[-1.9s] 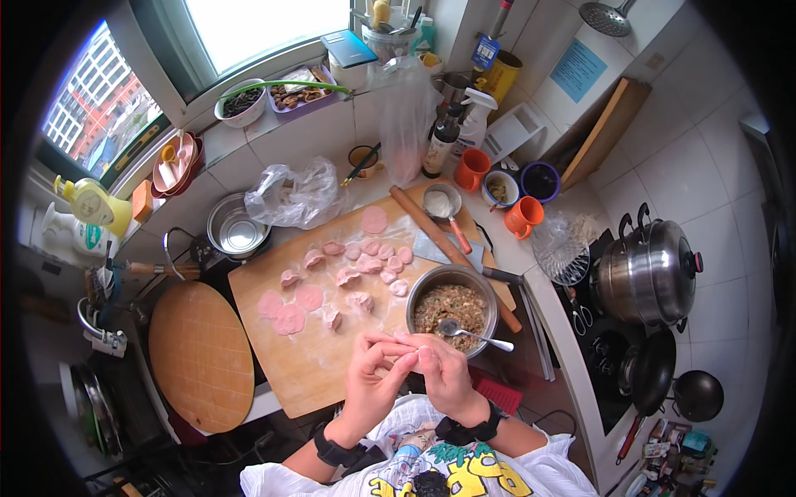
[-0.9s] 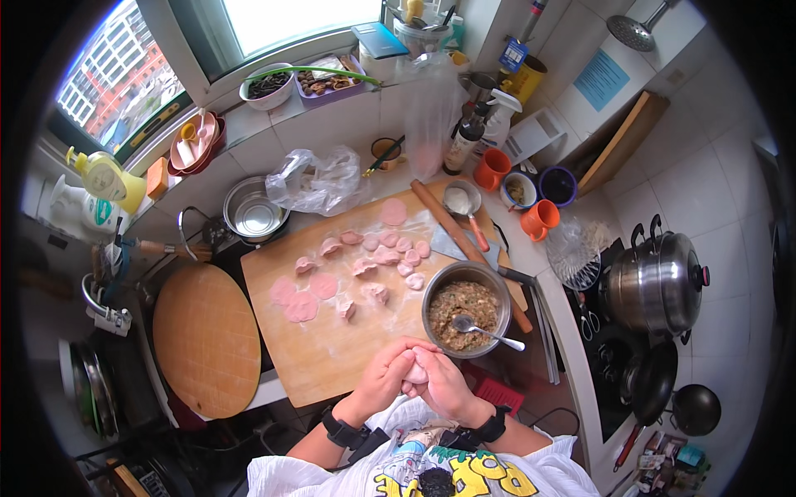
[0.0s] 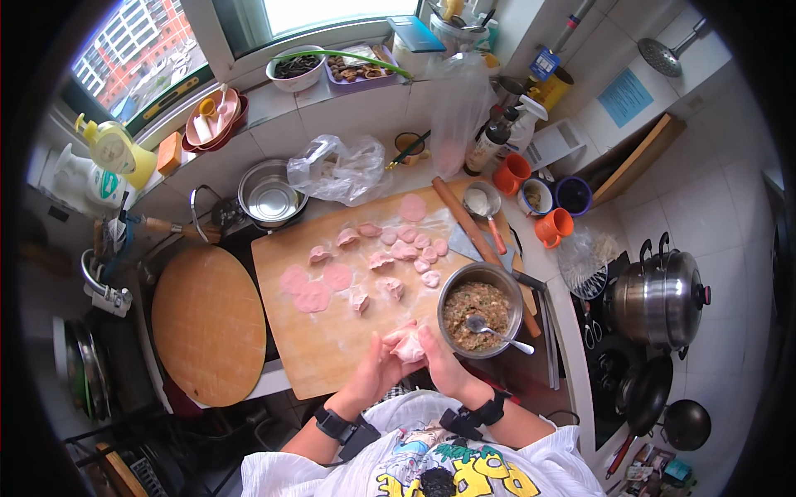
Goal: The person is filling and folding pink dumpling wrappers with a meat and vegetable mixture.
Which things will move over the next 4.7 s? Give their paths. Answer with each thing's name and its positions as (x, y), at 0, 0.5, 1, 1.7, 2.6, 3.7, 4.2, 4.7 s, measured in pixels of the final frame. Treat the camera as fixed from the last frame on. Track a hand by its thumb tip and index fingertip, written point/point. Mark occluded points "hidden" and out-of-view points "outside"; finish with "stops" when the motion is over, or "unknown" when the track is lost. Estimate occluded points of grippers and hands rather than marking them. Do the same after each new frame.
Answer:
pink folded dumpling: (408, 347) (372, 334) (349, 338) (280, 327) (355, 261) stops
pink dumpling wrapper: (338, 277) (338, 277) (338, 277) (340, 277) (401, 290) hidden (389, 334) (427, 358)
metal spoon: (496, 333) (496, 333) (496, 333) (496, 333) (496, 333) (496, 333) (493, 335) (471, 338)
left hand: (379, 330)/(419, 325) (350, 324)/(383, 315) (337, 333)/(362, 321) (296, 332)/(286, 316) (361, 274)/(357, 256) (380, 300)/(380, 287) (376, 318)/(388, 311) (421, 341)/(436, 344)
right hand: (428, 322)/(395, 335) (390, 348)/(387, 333) (368, 347)/(364, 338) (341, 286)/(352, 265) (406, 293)/(408, 292) (515, 348)/(540, 335) (502, 350)/(502, 340) (477, 361)/(478, 348)

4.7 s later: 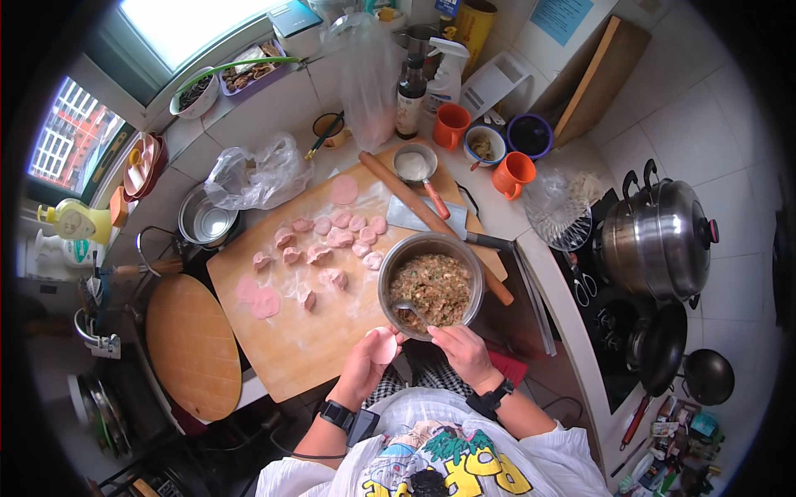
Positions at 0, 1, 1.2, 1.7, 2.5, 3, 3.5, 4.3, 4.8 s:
pink dumpling wrapper: (384, 347) (376, 339) (378, 340) (391, 329) (388, 337) (382, 335) (373, 337) (373, 352) (383, 352)
metal spoon: (423, 321) (446, 325) (439, 334) (449, 328) (424, 353) (409, 360) (414, 356) (443, 338) (444, 329)
left hand: (374, 329)/(393, 329) (365, 324)/(386, 324) (367, 323)/(388, 323) (374, 313)/(398, 309) (367, 320)/(400, 314) (357, 325)/(385, 309) (353, 323)/(383, 308) (352, 335)/(382, 334) (366, 335)/(393, 337)
right hand: (437, 344)/(433, 330) (461, 339)/(458, 328) (453, 351)/(451, 340) (475, 335)/(461, 331) (459, 385)/(448, 377) (450, 388)/(447, 376) (456, 382)/(454, 371) (456, 353)/(452, 343) (465, 334)/(458, 332)

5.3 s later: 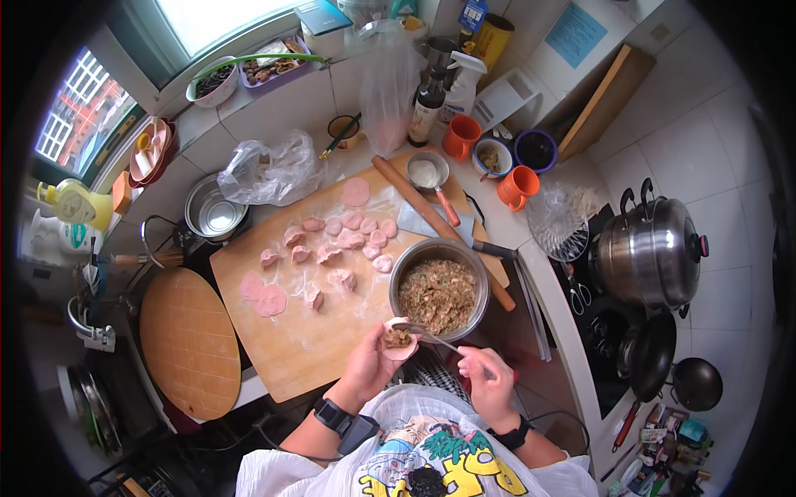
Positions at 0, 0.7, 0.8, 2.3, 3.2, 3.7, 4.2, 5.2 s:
pink dumpling wrapper: (398, 339) (405, 334) (405, 334) (405, 362) (407, 385) (400, 397) (388, 395) (390, 391)
metal spoon: (439, 340) (446, 346) (446, 345) (454, 310) stops
left hand: (379, 323)/(408, 322) (380, 319)/(412, 309) (379, 319)/(411, 309) (389, 341)/(417, 342) (379, 356)/(424, 347) (362, 352)/(420, 347) (361, 356)/(413, 347) (352, 354)/(406, 345)
right hand: (470, 359)/(462, 350) (484, 376)/(482, 366) (485, 375)/(483, 365) (429, 390)/(419, 384) (412, 388)/(409, 373) (413, 402)/(410, 390) (400, 411)/(396, 399) (392, 415)/(385, 404)

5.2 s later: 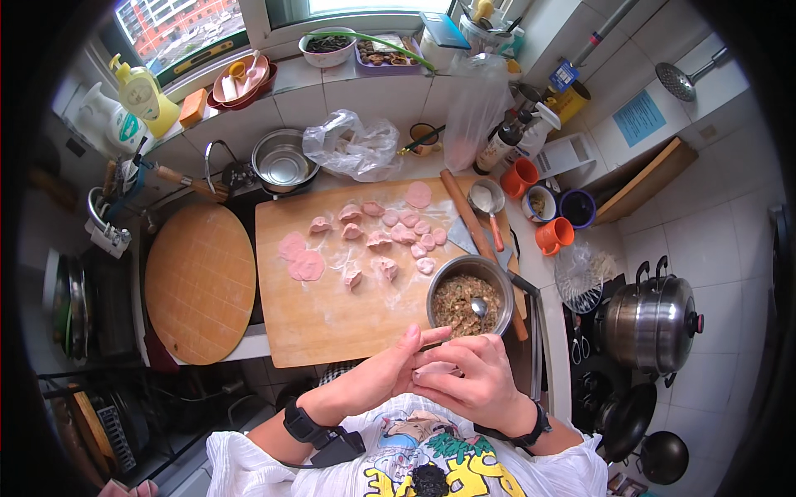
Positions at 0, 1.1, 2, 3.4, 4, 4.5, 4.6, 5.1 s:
pink dumpling wrapper: (432, 369) (423, 348) (411, 329) (399, 327) (419, 334) (428, 338) (424, 341) (412, 359)
left hand: (413, 323)/(450, 333) (410, 314)/(448, 324) (420, 343)/(421, 307) (408, 341)/(409, 311) (411, 351)/(419, 325) (402, 344)/(406, 333) (401, 346)/(401, 338) (414, 335)/(432, 322)
right hand: (423, 394)/(426, 379) (420, 383)/(421, 361) (433, 334)/(429, 315) (418, 329)/(422, 314) (424, 343)/(416, 298) (440, 345)/(423, 313) (438, 347)/(414, 320) (416, 321)/(386, 341)

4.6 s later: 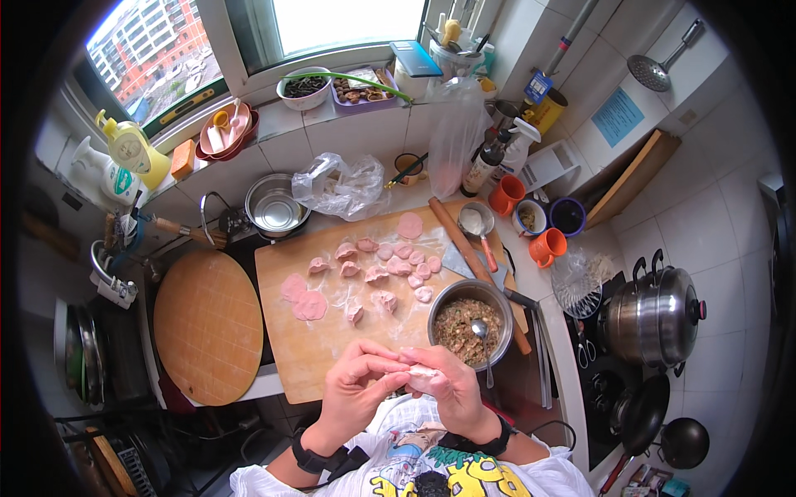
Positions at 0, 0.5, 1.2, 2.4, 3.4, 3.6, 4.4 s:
pink dumpling wrapper: (423, 373) (416, 389) (412, 400) (339, 351) (326, 345) (327, 330) (338, 290)
left hand: (403, 379)/(402, 372) (414, 367)/(431, 352) (408, 389)/(436, 379) (328, 327)/(368, 322) (313, 322)/(346, 321) (312, 315)/(343, 309) (321, 302)/(318, 294)
right hand: (435, 378)/(412, 355) (416, 354)/(390, 374) (413, 381)/(393, 380) (348, 370)/(344, 351) (326, 359)/(322, 326) (327, 342)/(324, 319) (347, 300)/(346, 282)

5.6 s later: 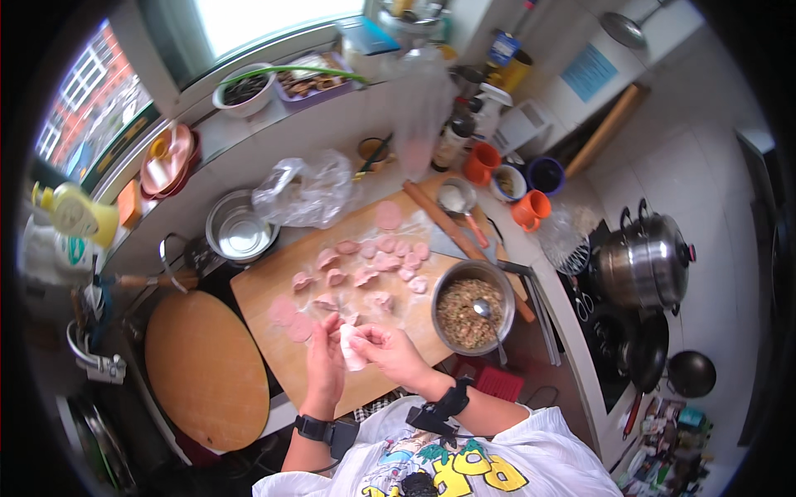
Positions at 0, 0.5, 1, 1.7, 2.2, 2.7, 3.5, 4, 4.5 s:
pink dumpling wrapper: (352, 347) (385, 334) (398, 353) (413, 365) (420, 367) (428, 370) (436, 365) (433, 366) (467, 333)
metal spoon: (493, 328) (493, 328) (488, 326) (494, 329) (510, 318) (513, 335) (488, 353) (493, 341) (503, 345)
left hand: (324, 325)/(338, 317) (378, 322)/(392, 315) (387, 339)/(396, 334) (400, 350)/(413, 345) (408, 350)/(422, 347) (418, 352)/(434, 353) (426, 348)/(441, 350) (421, 348)/(438, 349) (447, 319)/(472, 311)
right hand: (354, 341)/(346, 340) (477, 348)/(478, 344) (480, 337)/(478, 331) (497, 356)/(497, 340) (508, 331)/(509, 317) (513, 353)/(511, 344) (494, 366)/(492, 356) (502, 339)/(491, 338) (513, 370)/(510, 362)

